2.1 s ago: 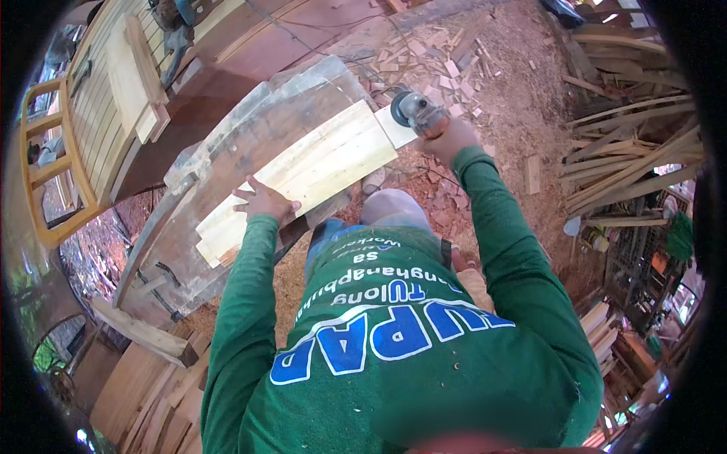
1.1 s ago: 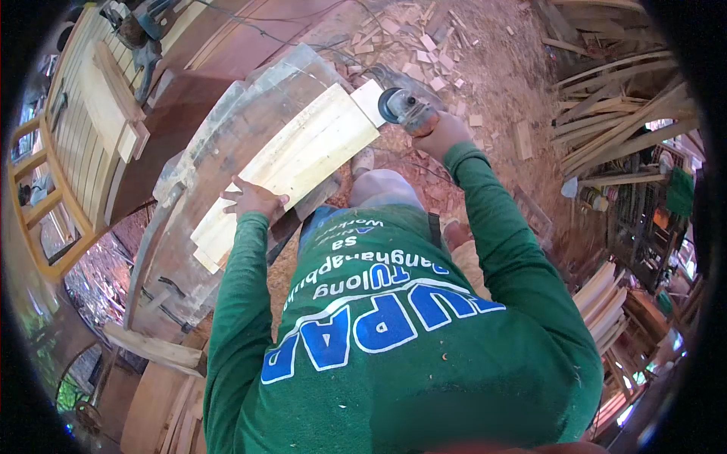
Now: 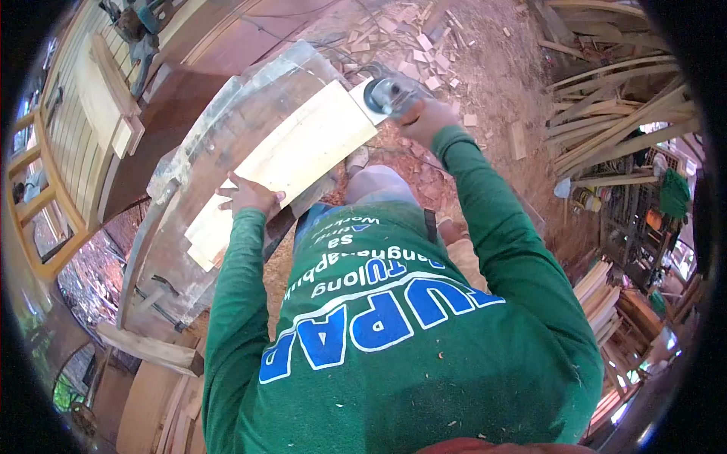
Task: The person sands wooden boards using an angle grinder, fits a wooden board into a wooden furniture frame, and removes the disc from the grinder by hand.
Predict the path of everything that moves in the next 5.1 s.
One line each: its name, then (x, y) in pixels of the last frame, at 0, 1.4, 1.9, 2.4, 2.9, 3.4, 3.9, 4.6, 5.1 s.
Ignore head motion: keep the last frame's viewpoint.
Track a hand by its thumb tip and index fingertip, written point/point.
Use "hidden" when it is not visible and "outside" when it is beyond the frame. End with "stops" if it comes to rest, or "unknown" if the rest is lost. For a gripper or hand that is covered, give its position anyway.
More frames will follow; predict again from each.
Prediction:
angle grinder: (393, 99) (480, 212) (472, 154) (462, 160) (453, 168) (427, 145) (410, 140) (397, 128) (400, 103)
pale wooden board with tenon ends: (284, 168) (282, 148) (265, 168) (275, 161) (279, 159) (290, 182) (284, 181) stops
left hand: (281, 196)/(227, 175) (388, 120)/(374, 89) (372, 117)/(351, 90) (309, 158)/(302, 116) (323, 173)/(310, 118) (328, 195)/(300, 142) stops
right hand: (401, 128)/(408, 117) (468, 228)/(475, 226) (462, 179)/(469, 173) (454, 184)/(461, 177) (445, 192)/(452, 186) (426, 178)/(433, 165) (409, 170)/(420, 156) (400, 155)/(416, 142) (395, 138)/(401, 129)

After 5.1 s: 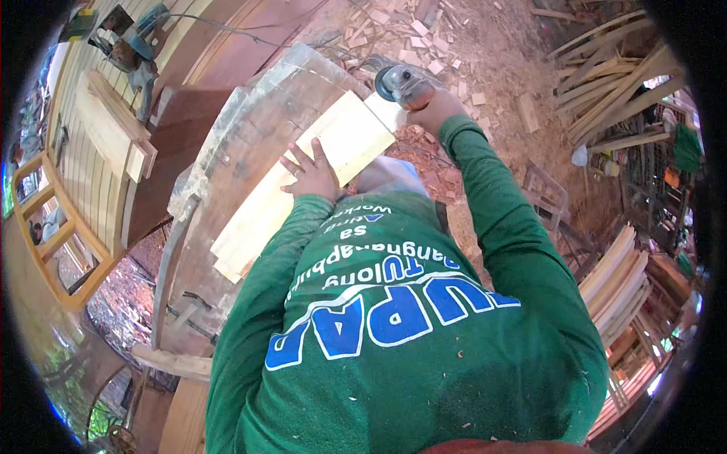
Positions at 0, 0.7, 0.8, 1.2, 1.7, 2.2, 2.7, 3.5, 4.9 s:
angle grinder: (406, 87) (414, 125) (425, 115) (406, 99) (461, 103) (472, 138) (463, 128) (420, 125) (431, 116)
pale wooden board with tenon ends: (299, 180) (299, 179) (300, 178) (299, 179) (305, 174) (261, 151) (272, 164) (303, 179) (299, 186)
left hand: (347, 191)/(313, 140) (348, 192)/(313, 139) (348, 192)/(312, 139) (341, 185)/(312, 139) (339, 197)/(310, 136) (285, 168)/(264, 134) (296, 182)/(279, 141) (325, 211)/(318, 161) (329, 204)/(318, 161)
right hand: (406, 123)/(411, 113) (422, 150)/(432, 135) (422, 147)/(433, 133) (410, 132)/(420, 120) (450, 129)/(460, 121) (463, 159)/(475, 156) (458, 156)/(467, 152) (426, 150)/(436, 137) (440, 144)/(444, 133)

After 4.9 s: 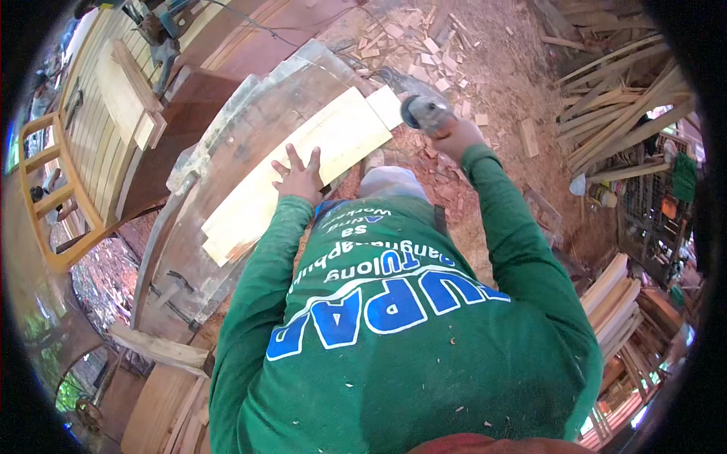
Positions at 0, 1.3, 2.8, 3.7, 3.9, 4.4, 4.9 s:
angle grinder: (427, 116) (475, 135) (388, 114) (386, 110) (393, 120) (389, 109) (371, 90)
pale wooden board with tenon ends: (295, 170) (131, 208) (285, 181) (281, 182) (280, 183) (279, 185) (274, 188)
left hand: (322, 192)/(317, 149) (111, 234)/(109, 222) (270, 211)/(252, 218) (271, 213)/(240, 219) (272, 212)/(241, 218) (270, 211)/(233, 222) (269, 212)/(230, 225)
right hand: (434, 143)/(438, 134) (466, 163)/(472, 154) (395, 143)/(405, 130) (388, 136)/(401, 123) (395, 150)/(409, 136) (387, 139)/(403, 126) (372, 122)/(387, 106)

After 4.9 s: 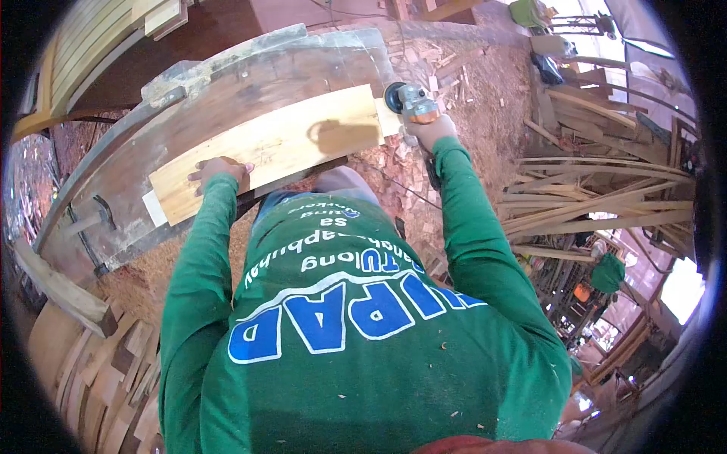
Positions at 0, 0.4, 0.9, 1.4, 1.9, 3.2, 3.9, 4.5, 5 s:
angle grinder: (412, 103) (408, 108) (423, 136) (413, 122) (405, 108) (412, 111) (417, 126) (409, 114) (410, 119)
right hand: (401, 131)/(415, 123) (405, 136)/(417, 130) (410, 159)/(423, 155) (406, 147)/(420, 140) (400, 132)/(412, 124) (402, 137)/(414, 129) (410, 153)/(422, 144) (404, 141)/(418, 130) (406, 146)/(418, 138)

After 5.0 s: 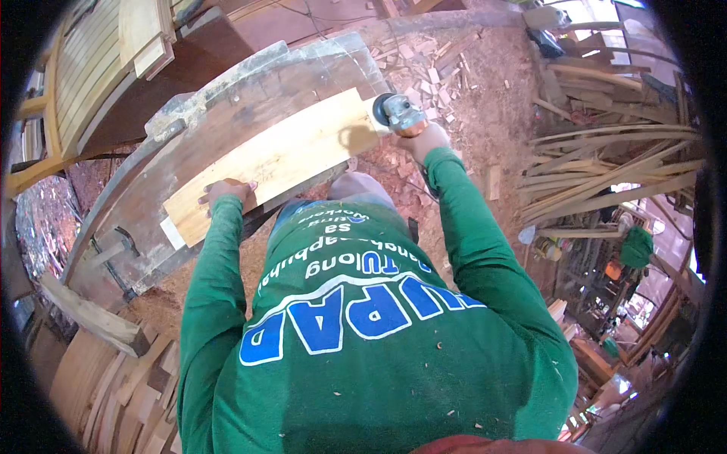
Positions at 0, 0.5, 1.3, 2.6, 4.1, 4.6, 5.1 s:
angle grinder: (401, 116) (453, 182) (441, 169) (407, 115) (402, 94) (407, 97) (396, 74)
pale wooden board with tenon ends: (269, 160) (262, 162) (251, 115) (275, 145) (268, 149) stops
left hand: (252, 187)/(210, 184) (273, 204)/(261, 142) (252, 139)/(237, 116) (264, 161)/(208, 150) stops
right hand: (400, 144)/(413, 133) (437, 197)/(446, 194) (426, 190)/(435, 190) (402, 141)/(410, 132) (398, 119)/(411, 113) (402, 123)/(417, 118) (388, 99)/(400, 90)

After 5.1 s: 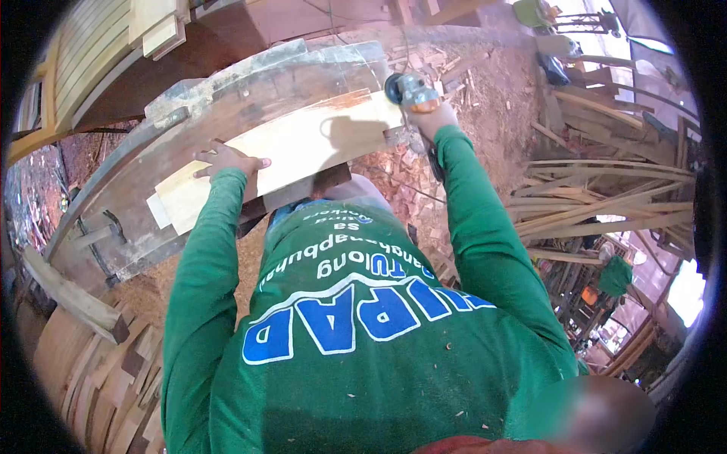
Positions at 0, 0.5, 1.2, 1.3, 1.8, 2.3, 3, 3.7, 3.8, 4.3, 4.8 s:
angle grinder: (413, 93) (408, 120) (406, 109) (410, 99) (411, 109) (421, 126) (411, 97) (458, 150) (461, 164) (465, 177) (474, 168)
pale wooden board with tenon ends: (270, 151) (272, 153) (268, 153) (268, 152) (269, 151) (271, 152) (275, 151) (280, 149) (280, 154) (301, 196) (276, 163)
right hand: (402, 118)/(414, 110) (409, 144)/(420, 134) (402, 134)/(417, 127) (401, 128)/(415, 120) (401, 136)/(415, 128) (414, 148)/(426, 142) (405, 119)/(417, 118) (444, 166)/(450, 164) (447, 180)/(454, 179) (450, 192)/(457, 195) (455, 186)/(460, 182)

